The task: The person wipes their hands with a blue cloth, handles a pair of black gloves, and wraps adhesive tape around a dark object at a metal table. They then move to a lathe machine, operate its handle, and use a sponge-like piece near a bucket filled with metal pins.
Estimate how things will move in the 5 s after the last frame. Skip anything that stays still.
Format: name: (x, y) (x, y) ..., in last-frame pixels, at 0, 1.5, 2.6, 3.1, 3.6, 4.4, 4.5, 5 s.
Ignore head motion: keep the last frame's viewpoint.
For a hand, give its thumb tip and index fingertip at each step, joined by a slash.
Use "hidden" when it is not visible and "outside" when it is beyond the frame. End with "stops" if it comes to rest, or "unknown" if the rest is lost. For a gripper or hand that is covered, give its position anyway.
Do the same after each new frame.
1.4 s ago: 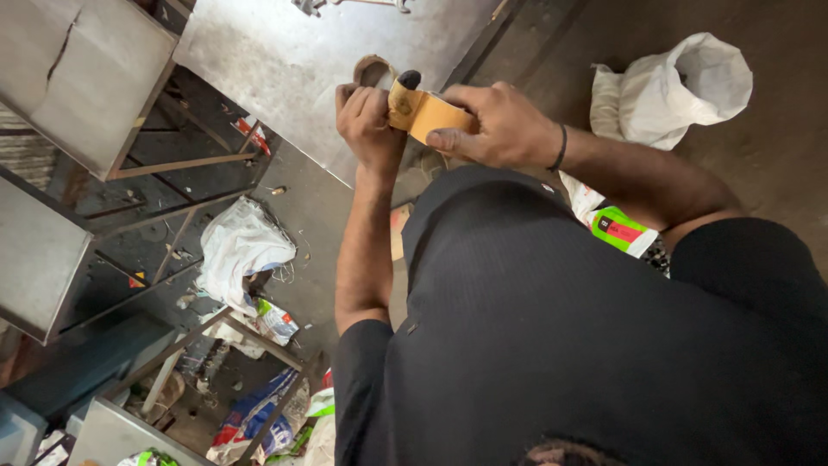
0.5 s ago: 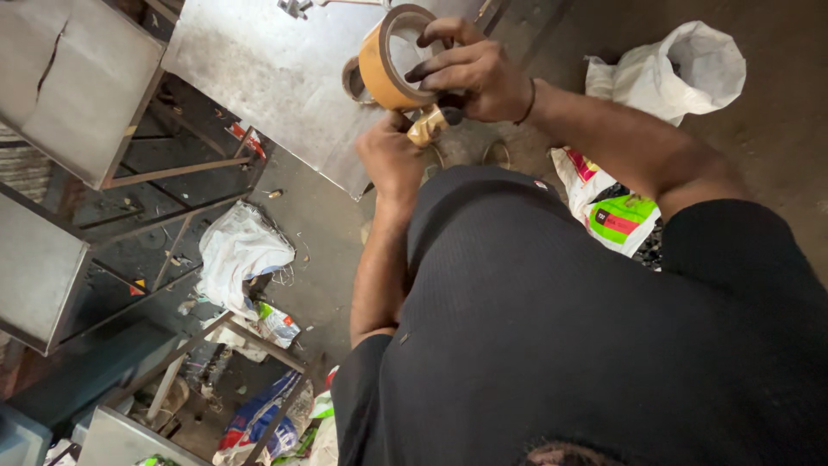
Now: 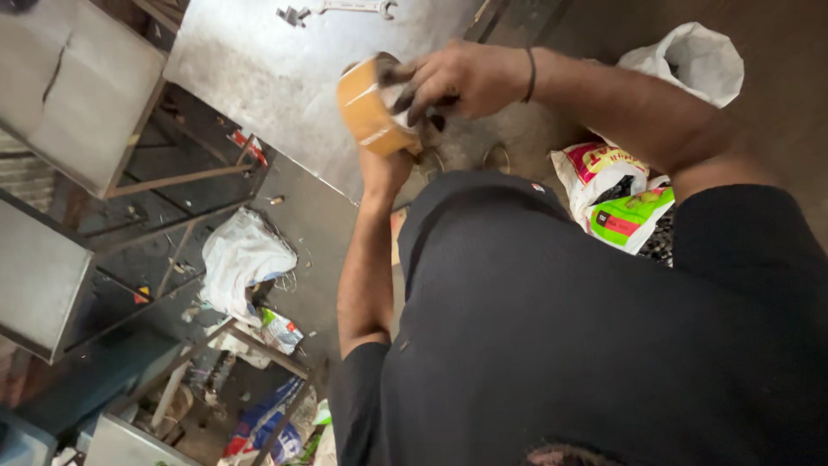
large brown tape roll: (378, 104) (413, 94) (438, 142) (449, 138) (412, 92) (396, 114) (400, 136) (438, 119)
left hand: (414, 125)/(399, 101) (445, 135)/(375, 88) (373, 105)/(364, 126) (408, 106)/(395, 122) (443, 129)/(439, 101) (384, 86)/(382, 88) (377, 88)/(368, 106) (396, 104)/(385, 124)
right hand: (440, 120)/(408, 112) (432, 139)/(409, 130) (448, 147)/(429, 109) (428, 152)/(416, 113) (427, 136)/(404, 109) (411, 175)/(394, 76) (425, 187)/(399, 98) (445, 140)/(418, 90)

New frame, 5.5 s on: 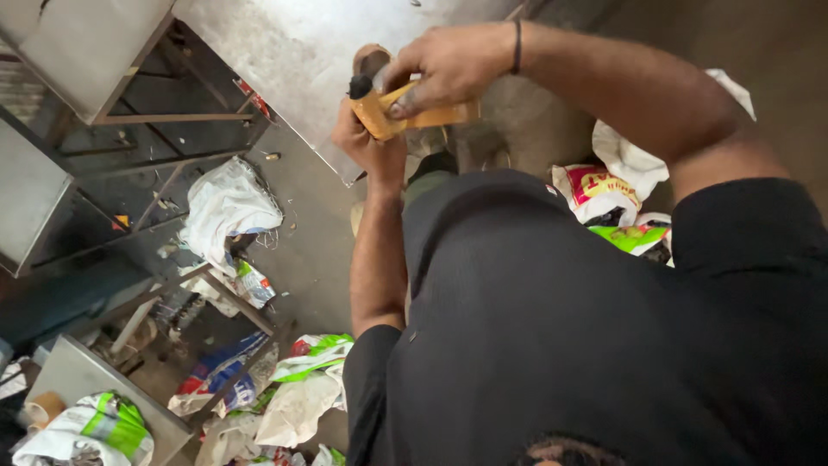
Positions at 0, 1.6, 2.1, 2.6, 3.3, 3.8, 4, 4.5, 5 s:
large brown tape roll: (442, 104) outside outside outside outside outside outside outside hidden
right hand: (400, 118)/(389, 99) outside outside outside outside outside (692, 63)/(647, 55) outside outside

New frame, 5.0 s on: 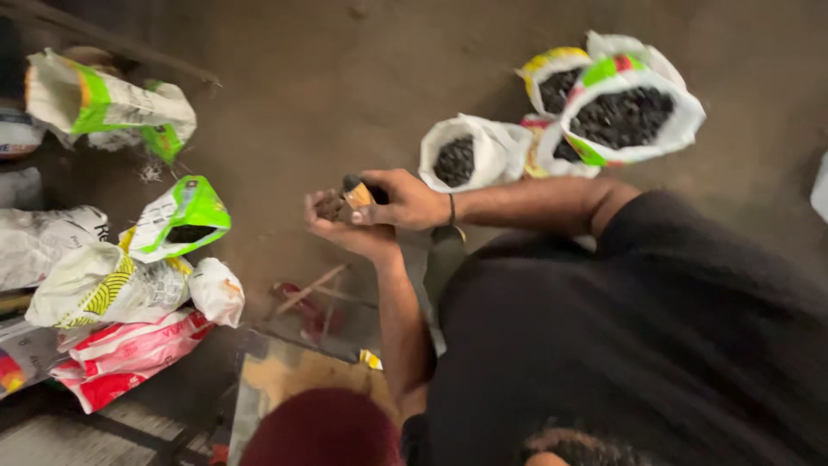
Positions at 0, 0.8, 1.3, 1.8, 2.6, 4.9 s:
small black cloth piece: (374, 193) hidden hidden outside outside hidden
left hand: (367, 189)/(319, 195) outside outside outside outside outside
right hand: (363, 220)/(357, 200) outside outside outside outside outside

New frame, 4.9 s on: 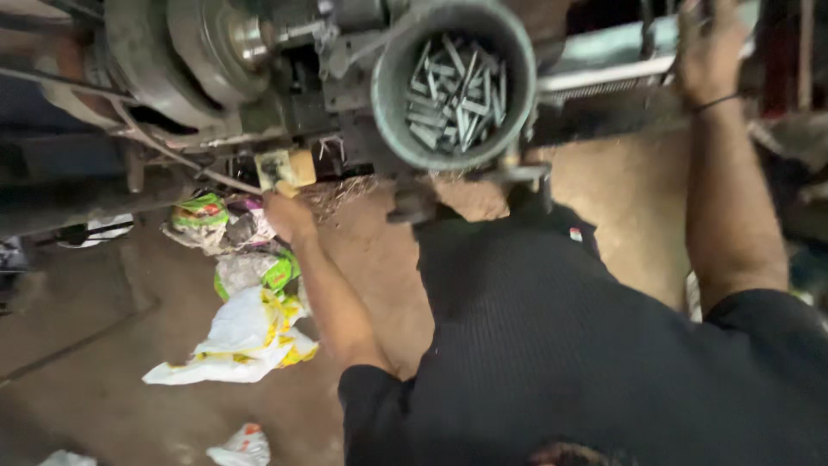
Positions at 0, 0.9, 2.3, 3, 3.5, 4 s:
lathe tailstock lever: hidden outside outside (661, 2) outside outside
left hand: (289, 180)/(274, 190) (378, 203)/(407, 213) (414, 220)/(400, 212) (401, 210)/(406, 217) (343, 203)/(345, 210) (424, 68)/(413, 69)
right hand: (697, 1)/outside outside/(643, 38) outside/(647, 41) (638, 14)/(649, 48) unknown

